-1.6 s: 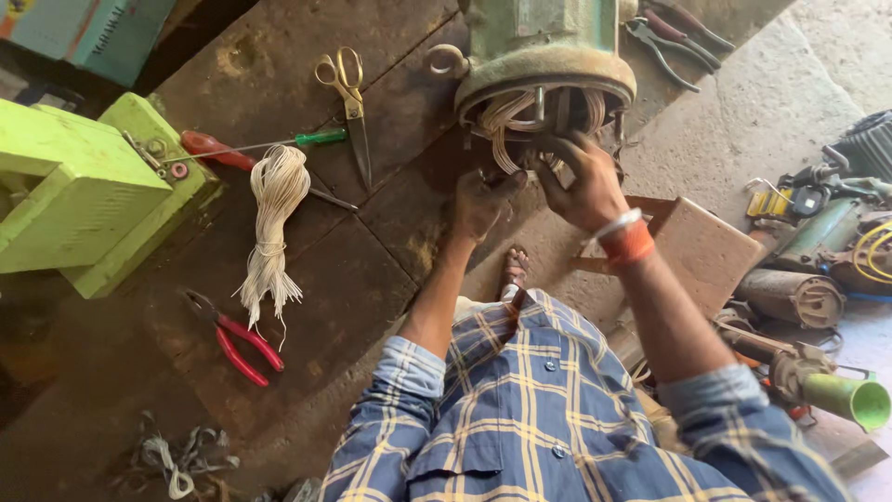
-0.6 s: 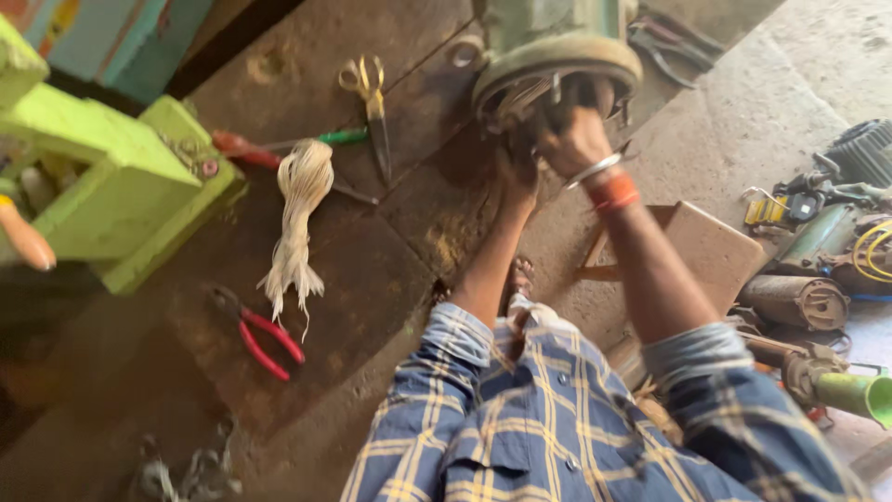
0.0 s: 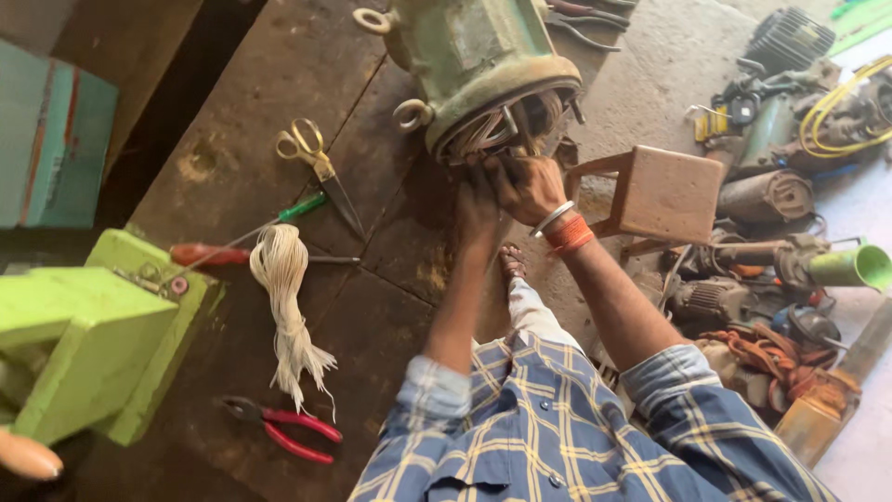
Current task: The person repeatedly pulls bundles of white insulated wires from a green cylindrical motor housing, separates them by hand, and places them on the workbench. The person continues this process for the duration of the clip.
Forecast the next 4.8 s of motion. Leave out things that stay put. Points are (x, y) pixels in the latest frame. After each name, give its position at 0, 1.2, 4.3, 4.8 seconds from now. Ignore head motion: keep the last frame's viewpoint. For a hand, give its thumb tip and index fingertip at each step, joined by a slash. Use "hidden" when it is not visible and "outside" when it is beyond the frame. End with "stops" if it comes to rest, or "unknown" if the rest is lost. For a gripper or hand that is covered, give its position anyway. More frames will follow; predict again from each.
bundle of white insulated wires: (499, 145) (654, 340) (560, 144) (680, 330)
left hand: (509, 160)/(512, 170) (547, 88)/(526, 84) unknown
right hand: (495, 174)/(498, 178) (640, 376)/(638, 369) (499, 166)/(496, 157) (689, 333)/(672, 344)

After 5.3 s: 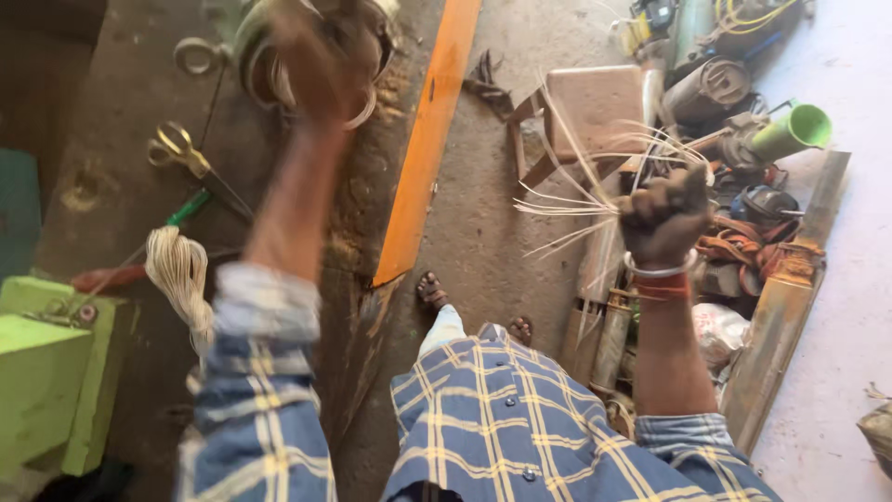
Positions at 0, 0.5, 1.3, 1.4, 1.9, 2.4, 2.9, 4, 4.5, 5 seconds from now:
bundle of white insulated wires: (623, 199) (641, 253) (711, 242) (706, 251) (630, 215) (573, 198) (552, 204) (413, 101) (470, 230) (672, 228)
right hand: (713, 171)/(682, 213) (732, 228)/(697, 269) (827, 239)/(783, 262) (810, 232)/(767, 257) (692, 189)/(657, 213) (578, 197)/(566, 225) (528, 237)/(538, 245) (373, 134)/(378, 126) (469, 268)/(468, 268) (747, 236)/(698, 252)

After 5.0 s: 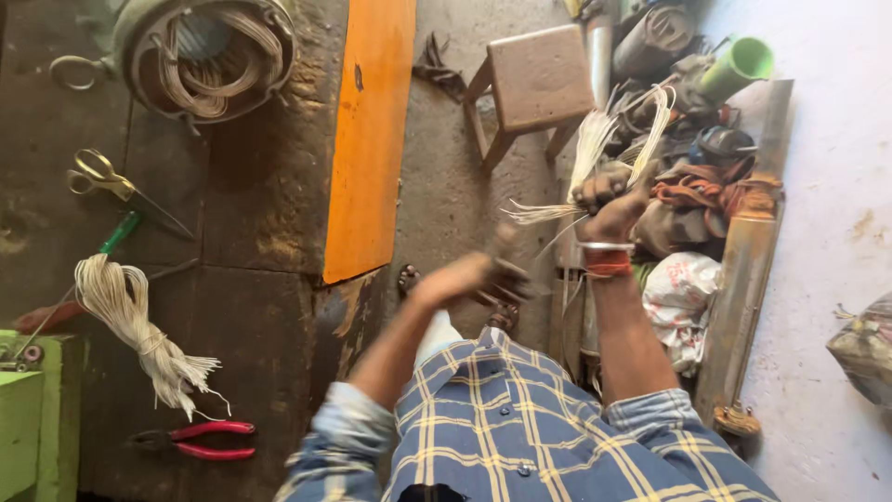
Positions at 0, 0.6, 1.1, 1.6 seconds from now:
bundle of white insulated wires: (592, 174) (520, 164) (462, 203) (390, 247)
left hand: (508, 267)/(522, 282) (465, 181)/(459, 218) (516, 252)/(527, 202) (403, 237)/(409, 243)
right hand: (664, 167)/(621, 192) (580, 176)/(557, 212) (525, 179)/(519, 193) (431, 225)/(455, 228)

